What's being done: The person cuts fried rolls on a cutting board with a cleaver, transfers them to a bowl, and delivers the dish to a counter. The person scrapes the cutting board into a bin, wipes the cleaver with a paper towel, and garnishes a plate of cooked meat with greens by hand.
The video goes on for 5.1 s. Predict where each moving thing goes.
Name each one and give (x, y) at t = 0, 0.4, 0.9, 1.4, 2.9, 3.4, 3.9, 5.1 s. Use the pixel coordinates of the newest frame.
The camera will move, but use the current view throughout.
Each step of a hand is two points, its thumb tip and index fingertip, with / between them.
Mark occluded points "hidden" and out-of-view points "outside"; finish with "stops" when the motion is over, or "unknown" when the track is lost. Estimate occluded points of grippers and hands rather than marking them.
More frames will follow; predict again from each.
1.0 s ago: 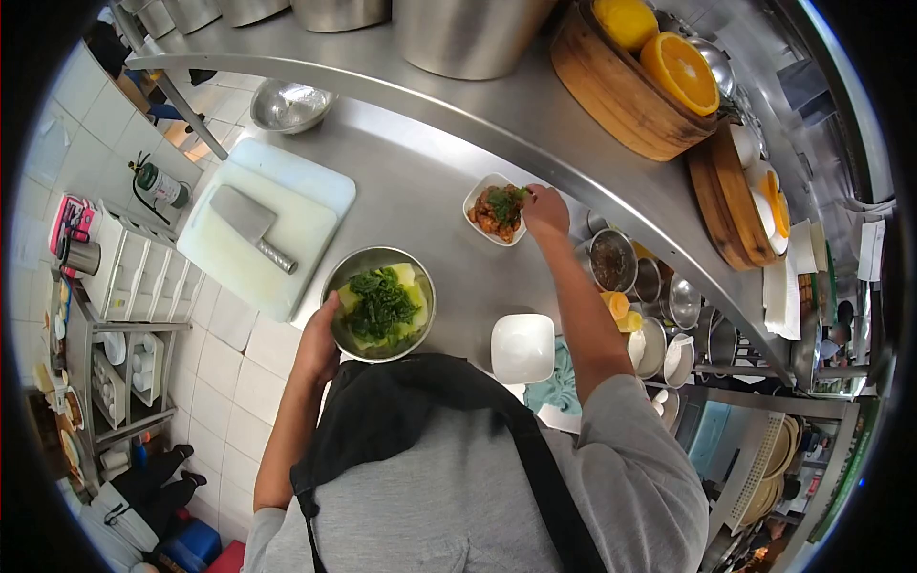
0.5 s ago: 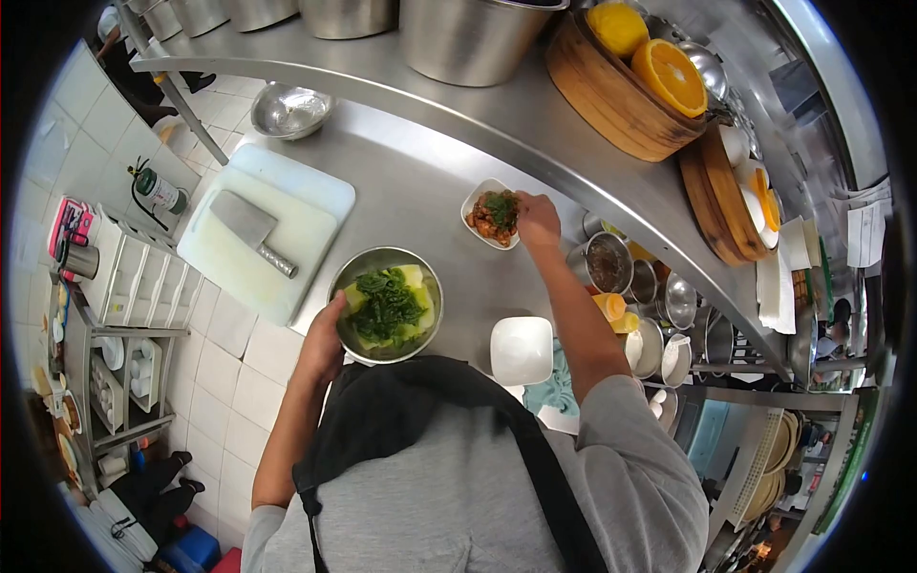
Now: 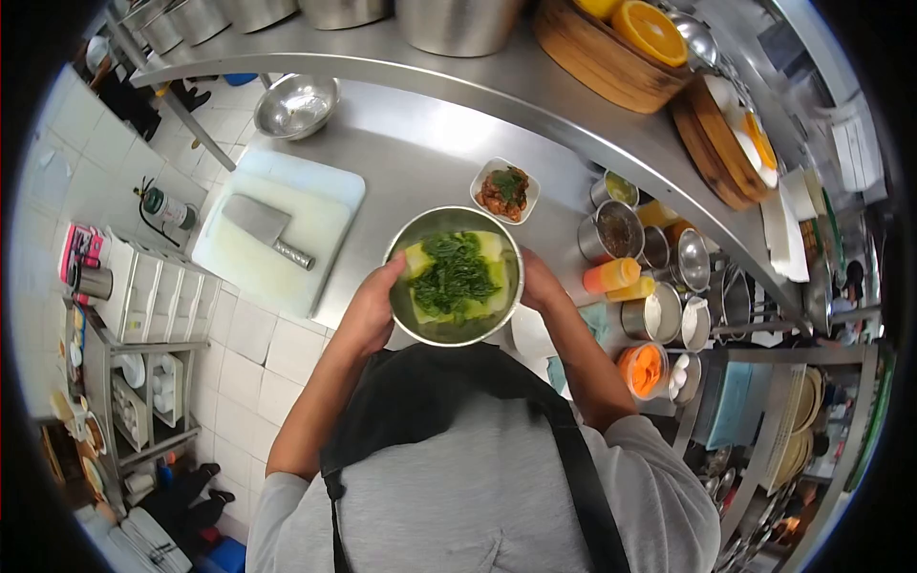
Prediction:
metal bowl of greens: (453, 275) (496, 287) (543, 318) (807, 336) hidden hidden hidden hidden
white square bowl of cooked meat: (504, 192) (504, 192) (504, 192) (504, 192) (504, 193) (461, 250) (366, 388) (209, 530)
bunch of green garnish leaves: (506, 182) (506, 182) (506, 182) (506, 182) (507, 184) (462, 241) (352, 394) (192, 571)
clear plastic wrap: hidden (454, 230) (550, 314) (808, 360) hidden hidden hidden hidden
left hand: (399, 254)/(428, 259) (444, 252)/(453, 253) (541, 301)/(547, 294) (482, 305)/(488, 307) (471, 193)/(473, 199) (421, 260)/(428, 264) (332, 418)/(346, 407) (222, 541)/(224, 528)
right hand: (503, 236)/(481, 237) (533, 287)/(521, 278) (572, 316)/(563, 310) (815, 375)/(805, 357) (814, 418)/(809, 409) (613, 382)/(616, 362) (586, 342)/(586, 321) (208, 549)/(191, 543)

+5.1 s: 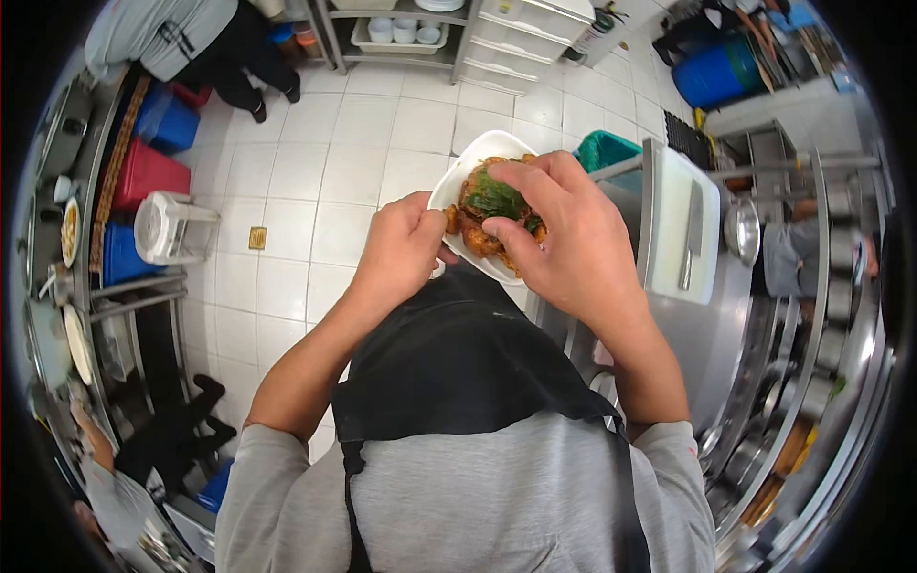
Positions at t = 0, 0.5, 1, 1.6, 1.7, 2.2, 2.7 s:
white square bowl of cooked meat: (490, 205) (483, 100) (438, 39) outside outside outside outside
bunch of green garnish leaves: (494, 193) (509, 84) (486, 5) outside outside outside outside
left hand: (436, 213)/(456, 216) (426, 104)/(437, 124) (383, 41)/(392, 59) outside/(315, 1) outside outside outside
right hand: (504, 227)/(507, 178) (511, 63)/(505, 46) outside outside outside outside outside

